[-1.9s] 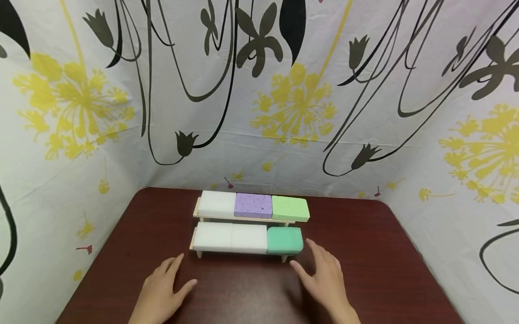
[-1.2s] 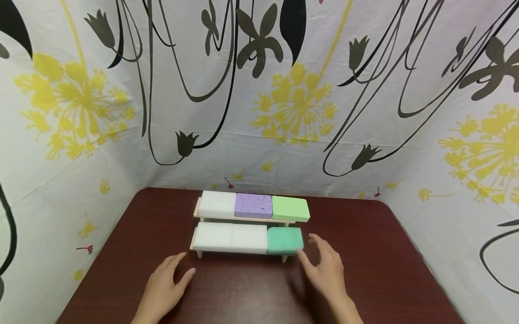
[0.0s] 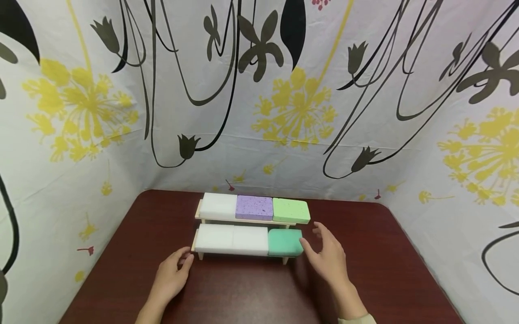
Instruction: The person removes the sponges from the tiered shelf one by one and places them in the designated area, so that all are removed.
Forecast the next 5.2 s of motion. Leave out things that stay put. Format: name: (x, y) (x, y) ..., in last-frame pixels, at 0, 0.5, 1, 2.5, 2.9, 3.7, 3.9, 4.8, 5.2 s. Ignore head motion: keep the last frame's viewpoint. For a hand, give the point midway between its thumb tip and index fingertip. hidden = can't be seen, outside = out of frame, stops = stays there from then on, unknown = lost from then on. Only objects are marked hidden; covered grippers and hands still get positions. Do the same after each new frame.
light green sponge: (291, 211) (291, 211) (291, 211) (291, 210) (291, 209) (294, 208) (297, 209) (310, 211) (314, 211)
right hand: (312, 231) (312, 226) (310, 221) (302, 210) (301, 209) (304, 209) (307, 209) (319, 210) (325, 211)

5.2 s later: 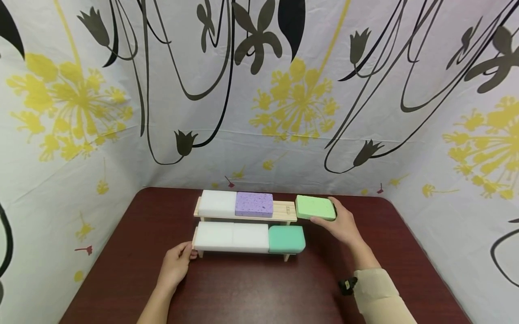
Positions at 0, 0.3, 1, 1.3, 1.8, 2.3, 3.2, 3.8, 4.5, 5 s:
light green sponge: (315, 208) (319, 210) (320, 220) (317, 222) (314, 223) stops
right hand: (326, 207) (329, 209) (329, 219) (327, 222) (326, 225) (326, 224) (314, 205) (299, 203) (286, 203) (279, 203)

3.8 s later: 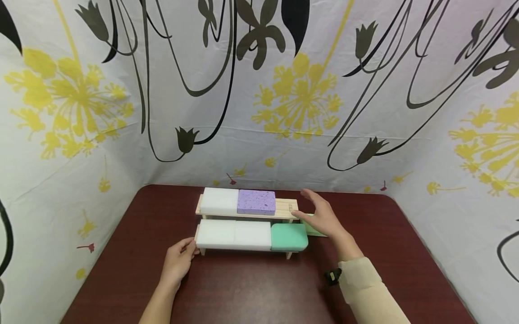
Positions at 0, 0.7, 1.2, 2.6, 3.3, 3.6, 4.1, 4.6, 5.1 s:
purple sponge: (256, 202) (256, 202) (256, 202) (264, 201) (278, 201) (285, 202) (297, 203) (309, 204) (318, 206)
right hand: (301, 201) (289, 201) (282, 201) (276, 202) (291, 201) (298, 202) (311, 203) (323, 204) (332, 206)

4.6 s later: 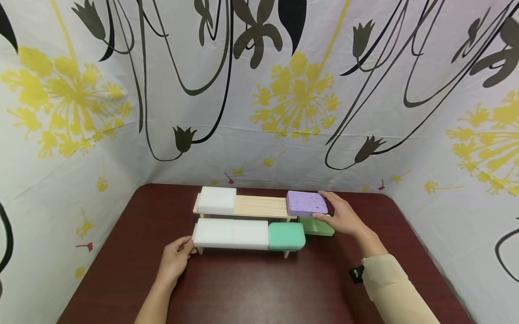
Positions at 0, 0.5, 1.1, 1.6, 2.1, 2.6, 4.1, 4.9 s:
purple sponge: (307, 203) (317, 205) (324, 207) (330, 209) (338, 211) (348, 215) (356, 225) (351, 227)
right hand: (321, 204) (330, 206) (336, 208) (340, 210) (346, 213) (356, 217) (365, 227) (367, 216)

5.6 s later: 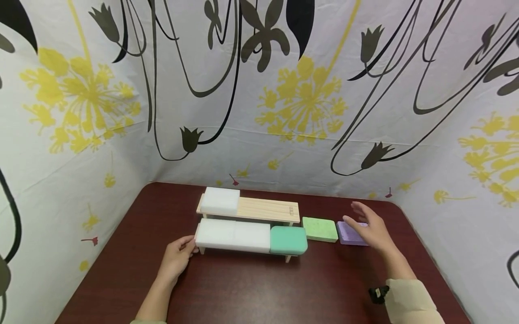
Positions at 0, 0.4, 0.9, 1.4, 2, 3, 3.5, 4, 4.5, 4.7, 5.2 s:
white sponge: (221, 200) (221, 200) (221, 200) (221, 200) (221, 200) (221, 200) (221, 200) (221, 201) (232, 199) (237, 199) (252, 204)
right hand: (354, 210) (337, 206) (319, 204) (299, 202) (276, 199) (249, 198) (240, 198) (237, 200) (247, 198) (253, 199) (268, 205)

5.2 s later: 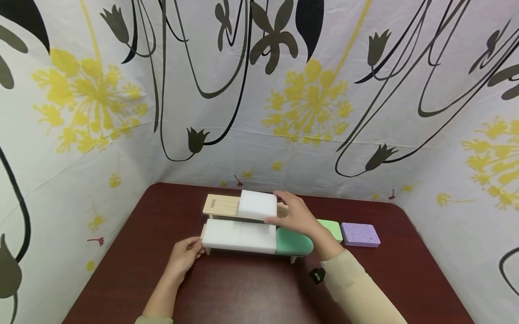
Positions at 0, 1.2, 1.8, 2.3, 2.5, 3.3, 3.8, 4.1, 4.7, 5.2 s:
white sponge: (258, 204) (286, 216) (298, 220) (312, 224) (317, 225) (336, 233) (337, 242) (333, 247) (331, 251) (330, 253)
right hand: (274, 206) (301, 218) (314, 222) (327, 225) (332, 226) (351, 236) (352, 244) (348, 247) (346, 250) (344, 242)

